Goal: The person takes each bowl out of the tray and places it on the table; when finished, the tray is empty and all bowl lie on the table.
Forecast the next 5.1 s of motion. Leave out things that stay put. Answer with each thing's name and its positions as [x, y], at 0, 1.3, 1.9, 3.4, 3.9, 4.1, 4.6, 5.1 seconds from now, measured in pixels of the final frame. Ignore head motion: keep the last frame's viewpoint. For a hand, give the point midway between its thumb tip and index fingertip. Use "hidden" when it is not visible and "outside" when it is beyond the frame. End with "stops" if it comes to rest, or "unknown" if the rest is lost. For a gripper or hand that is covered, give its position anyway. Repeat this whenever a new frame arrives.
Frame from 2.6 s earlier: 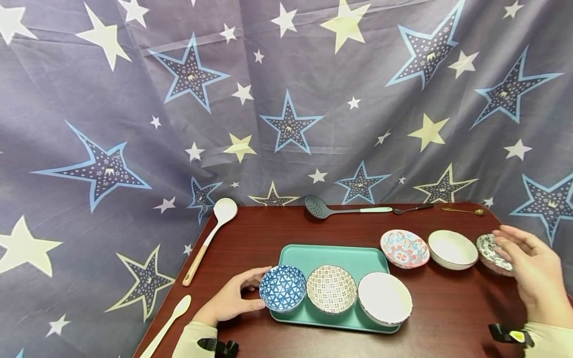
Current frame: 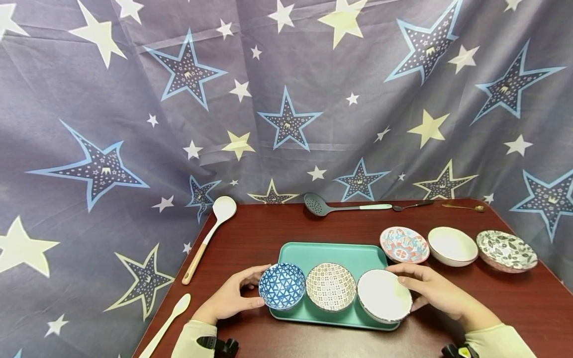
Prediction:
white bowl with dark-flecked rim: [385, 296] [388, 291] [406, 286] [418, 290] stops
right hand: [385, 274] [390, 271] [408, 268] [420, 271] [421, 271] [421, 271] [424, 269] [427, 255]

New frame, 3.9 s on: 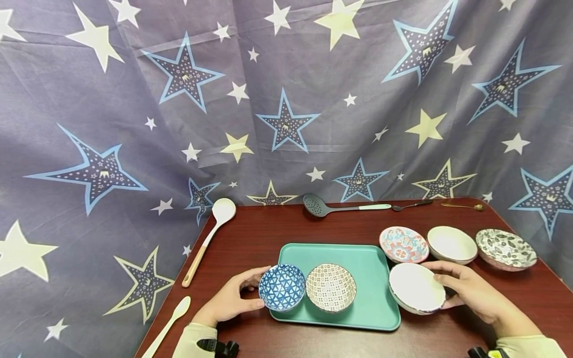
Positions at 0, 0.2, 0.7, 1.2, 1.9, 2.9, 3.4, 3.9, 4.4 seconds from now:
right hand: [420, 271] [420, 271] [424, 268] [427, 255] [380, 246] [337, 266] [335, 271] stops

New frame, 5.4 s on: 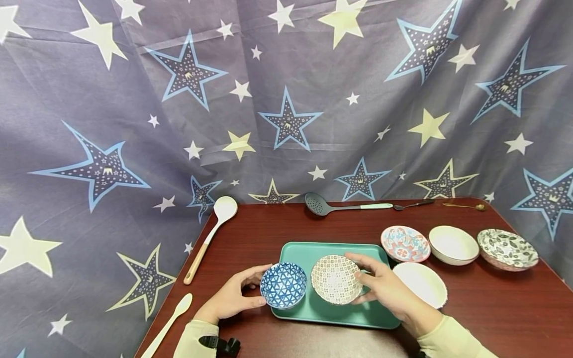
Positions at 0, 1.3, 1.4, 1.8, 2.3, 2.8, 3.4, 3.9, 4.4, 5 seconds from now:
beige lattice-patterned bowl: [337, 279] [368, 257] [371, 255] [384, 252] [412, 253] [446, 260] [474, 273] [479, 283] [480, 288] [479, 291]
right hand: [343, 263] [375, 241] [378, 240] [393, 238] [423, 242] [458, 250] [486, 264] [491, 275] [488, 279] [486, 282]

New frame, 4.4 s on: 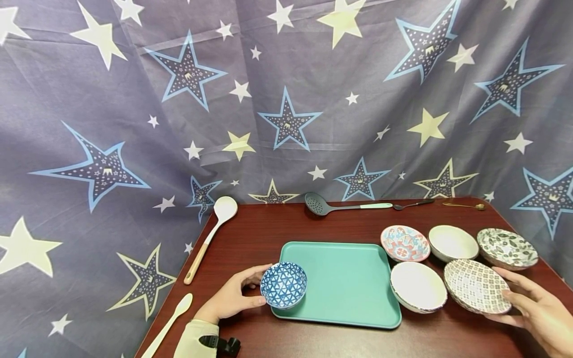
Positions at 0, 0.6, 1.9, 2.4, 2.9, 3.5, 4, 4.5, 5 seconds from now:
right hand: [487, 278] [486, 282] [486, 280] [487, 279] [504, 273] [473, 243] [410, 236] [367, 243] [339, 250]

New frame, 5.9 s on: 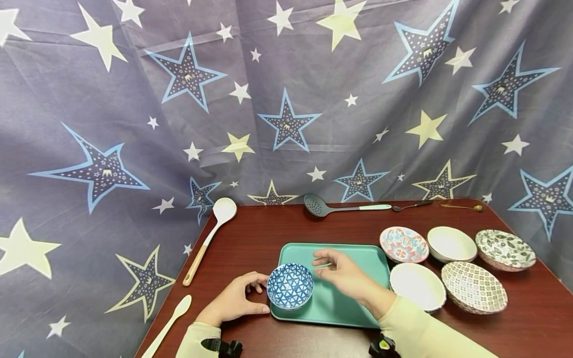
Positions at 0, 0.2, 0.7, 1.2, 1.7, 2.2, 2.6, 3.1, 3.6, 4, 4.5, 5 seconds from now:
blue triangle-patterned bowl: [290, 286] [290, 286] [290, 286] [290, 286] [291, 286] [291, 285] [294, 277] [303, 266] [332, 256] [366, 246] [404, 234] [442, 235]
right hand: [309, 263] [306, 265] [301, 270] [300, 272] [299, 273] [299, 273] [303, 266] [312, 255] [341, 246] [376, 238] [415, 229] [455, 234]

